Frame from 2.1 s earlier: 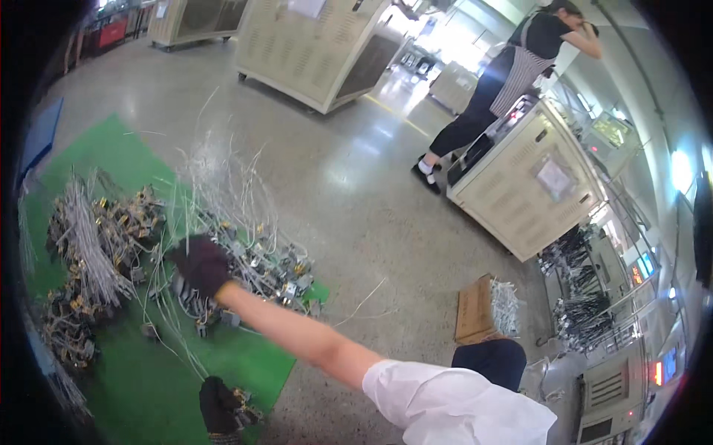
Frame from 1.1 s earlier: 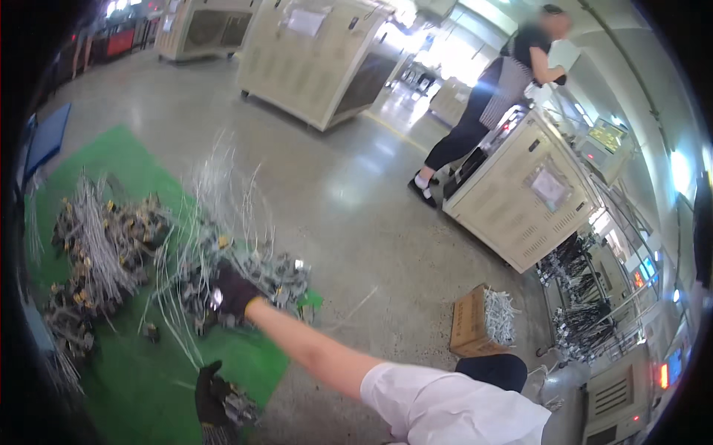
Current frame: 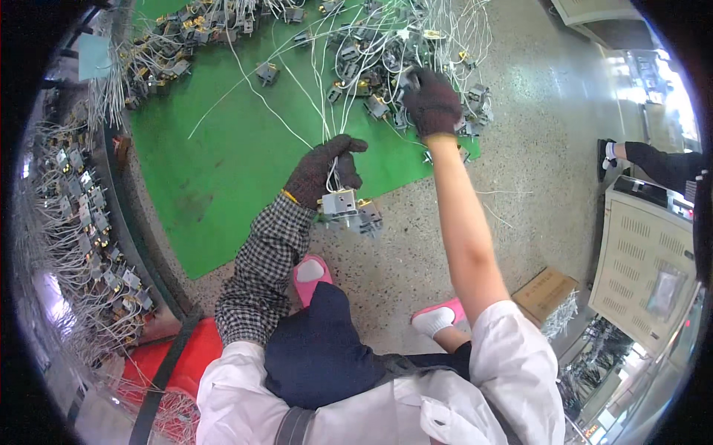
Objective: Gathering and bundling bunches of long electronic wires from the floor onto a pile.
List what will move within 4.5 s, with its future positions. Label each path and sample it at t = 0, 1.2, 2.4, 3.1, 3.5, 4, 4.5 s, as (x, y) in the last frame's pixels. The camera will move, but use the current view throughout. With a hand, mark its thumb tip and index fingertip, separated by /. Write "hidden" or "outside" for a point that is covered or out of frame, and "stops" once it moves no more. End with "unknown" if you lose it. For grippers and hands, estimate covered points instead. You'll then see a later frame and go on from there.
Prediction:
bunch of long grey wires with metal components: (334, 156) (373, 176) (349, 176) (349, 182) (359, 181) (344, 176) (343, 187)
left hand: (347, 141)/(366, 148) (377, 153)/(391, 156) (366, 154)/(379, 159) (365, 155)/(374, 162) (382, 175)/(384, 178) (357, 167)/(366, 166) (364, 162)/(375, 165)
right hand: (408, 91)/(414, 78) (379, 186)/(400, 191) (485, 84)/(481, 78) (447, 151)/(441, 146) (351, 216)/(362, 205) (429, 127)/(434, 113) (403, 171)/(415, 154)

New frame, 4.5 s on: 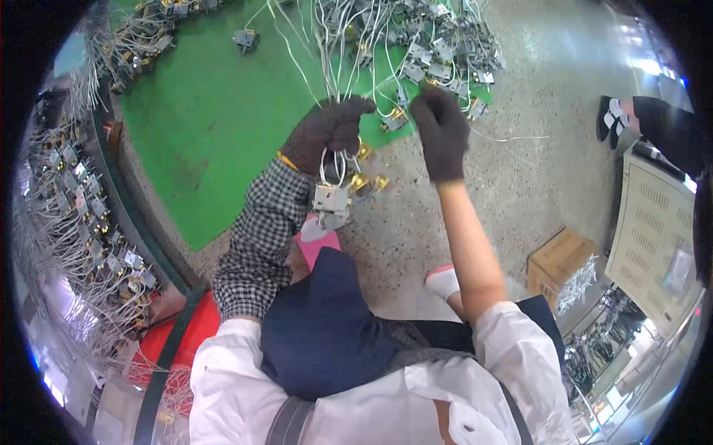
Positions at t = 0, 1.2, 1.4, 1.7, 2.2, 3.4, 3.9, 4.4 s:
bunch of long grey wires with metal components: (336, 133) (335, 122) (343, 117) (358, 128) (379, 128) (387, 141) (379, 130) (397, 154)
left hand: (357, 104)/(372, 108) (353, 104)/(370, 108) (361, 97)/(378, 102) (375, 122)/(383, 120) (401, 114)/(410, 120) (409, 139)/(413, 133) (405, 118)/(413, 127) (418, 154)/(416, 158)
right hand: (403, 113)/(416, 96) (377, 84)/(383, 89) (358, 49)/(375, 44) (401, 154)/(408, 145) (450, 44)/(467, 60) (398, 175)/(408, 169) (425, 49)/(436, 58) (401, 202)/(412, 183)

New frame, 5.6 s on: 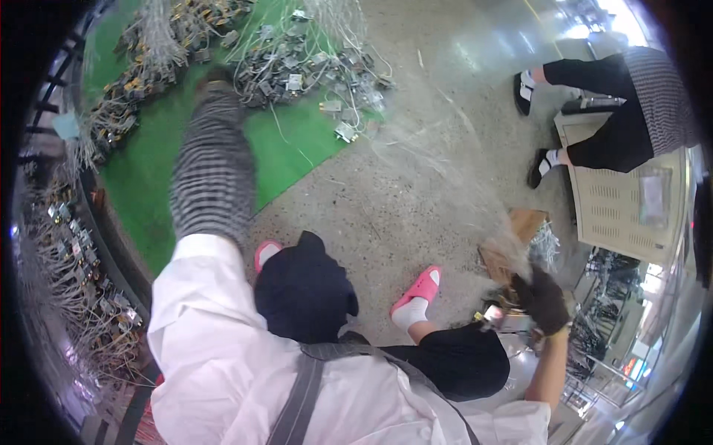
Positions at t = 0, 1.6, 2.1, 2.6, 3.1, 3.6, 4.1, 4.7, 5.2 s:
bunch of long grey wires with metal components: (521, 273) (571, 210) (554, 142) (562, 190) (533, 198) (561, 198) (568, 177) (553, 205) (545, 204)
left hand: (249, 68)/(259, 75) (568, 192)/(574, 176) (567, 123)/(575, 115) (571, 189)/(574, 176) (575, 191)/(563, 185) (571, 177)/(575, 171) (579, 182)/(582, 161) (571, 193)/(562, 183) (580, 195)/(582, 186)
right hand: (522, 279)/(528, 266) (618, 171)/(634, 154) (614, 118)/(616, 101) (605, 159)/(605, 146) (604, 156)/(602, 130) (607, 156)/(611, 139) (605, 145)/(606, 134) (626, 162)/(625, 145) (642, 189)/(634, 181)

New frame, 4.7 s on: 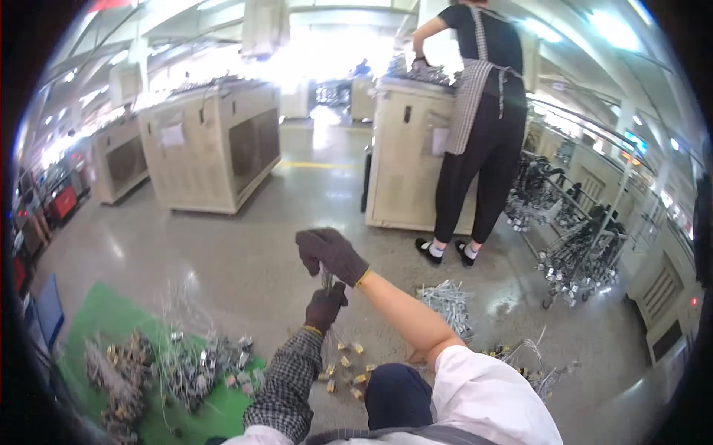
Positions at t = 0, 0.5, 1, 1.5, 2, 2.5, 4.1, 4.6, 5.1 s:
bunch of long grey wires with metal components: (331, 323) (336, 324) (315, 335) (325, 326) (313, 321) (309, 317) (313, 316) (314, 310) (329, 315)
white tie strip: hidden hidden hidden hidden hidden hidden hidden (426, 271) (357, 294)
left hand: (349, 291)/(344, 290) (347, 288)/(345, 280) (331, 305)/(333, 282) (336, 325)/(333, 316) (324, 309)/(326, 319) (333, 305)/(335, 321) (328, 308)/(333, 314) (338, 313)/(340, 313) (347, 319)/(345, 322)
right hand: (310, 247)/(303, 238) (340, 235)/(334, 240) (306, 303)/(296, 293) (312, 271)/(315, 279) (438, 316)/(440, 310) (463, 286)/(461, 283) (434, 291)/(439, 289) (426, 270)/(422, 263) (357, 291)/(347, 278)

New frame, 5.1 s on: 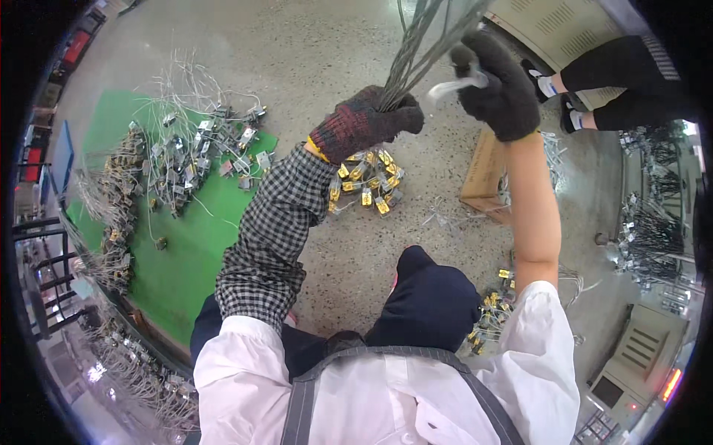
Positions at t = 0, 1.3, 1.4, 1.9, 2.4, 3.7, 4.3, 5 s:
bunch of long grey wires with metal components: (392, 98) (394, 103) (409, 113) (408, 116) (412, 128) (418, 107) (412, 113) (427, 115)
white tie strip: (462, 83) (466, 112) (475, 124) (379, 172) (373, 71) (415, 103) (403, 116) (413, 117)
left hand: (423, 118)/(416, 120) (431, 125)/(419, 112) (433, 123)/(423, 113) (426, 134)/(412, 92) (414, 94)/(438, 116) (371, 76)/(414, 104) (388, 101)/(403, 100) (370, 105)/(370, 107)
right hand: (463, 78)/(455, 46) (513, 135)/(509, 127) (526, 148)/(524, 141) (420, 159)/(404, 158) (382, 68)/(367, 54) (426, 81)/(424, 92) (411, 103)/(412, 93) (443, 150)/(442, 147)

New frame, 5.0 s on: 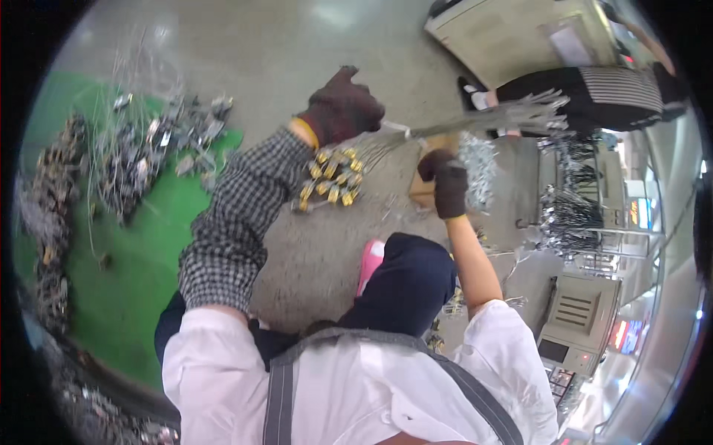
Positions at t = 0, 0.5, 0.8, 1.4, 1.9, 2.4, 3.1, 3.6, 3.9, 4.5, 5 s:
bunch of long grey wires with metal components: (418, 132) (409, 131) (414, 127) (412, 131) (414, 131) (413, 133) (411, 133) (411, 132) (419, 131) (416, 129) (400, 133)
white tie strip: (405, 132) (399, 131) (404, 126) (398, 111) (406, 125) (405, 124) (400, 115) (416, 130) (419, 122) (412, 127) (404, 128)
left hand: (371, 119)/(369, 120) (405, 126)/(421, 109) (416, 118)/(403, 116) (360, 113)/(366, 102) (394, 118)/(402, 102) (405, 112)/(399, 113) (380, 97)/(374, 102) (347, 57)/(375, 110) (390, 86)/(404, 110) (378, 116)/(375, 111) (383, 159)/(375, 144)
right hand: (426, 160)/(422, 157) (410, 113)/(408, 87) (415, 106)/(405, 87) (414, 107)/(396, 104) (422, 110)/(413, 105) (424, 115)/(415, 99) (385, 119)/(389, 119) (419, 123)/(408, 113) (419, 111)/(407, 97) (443, 139)/(436, 127) (485, 94)/(469, 91)

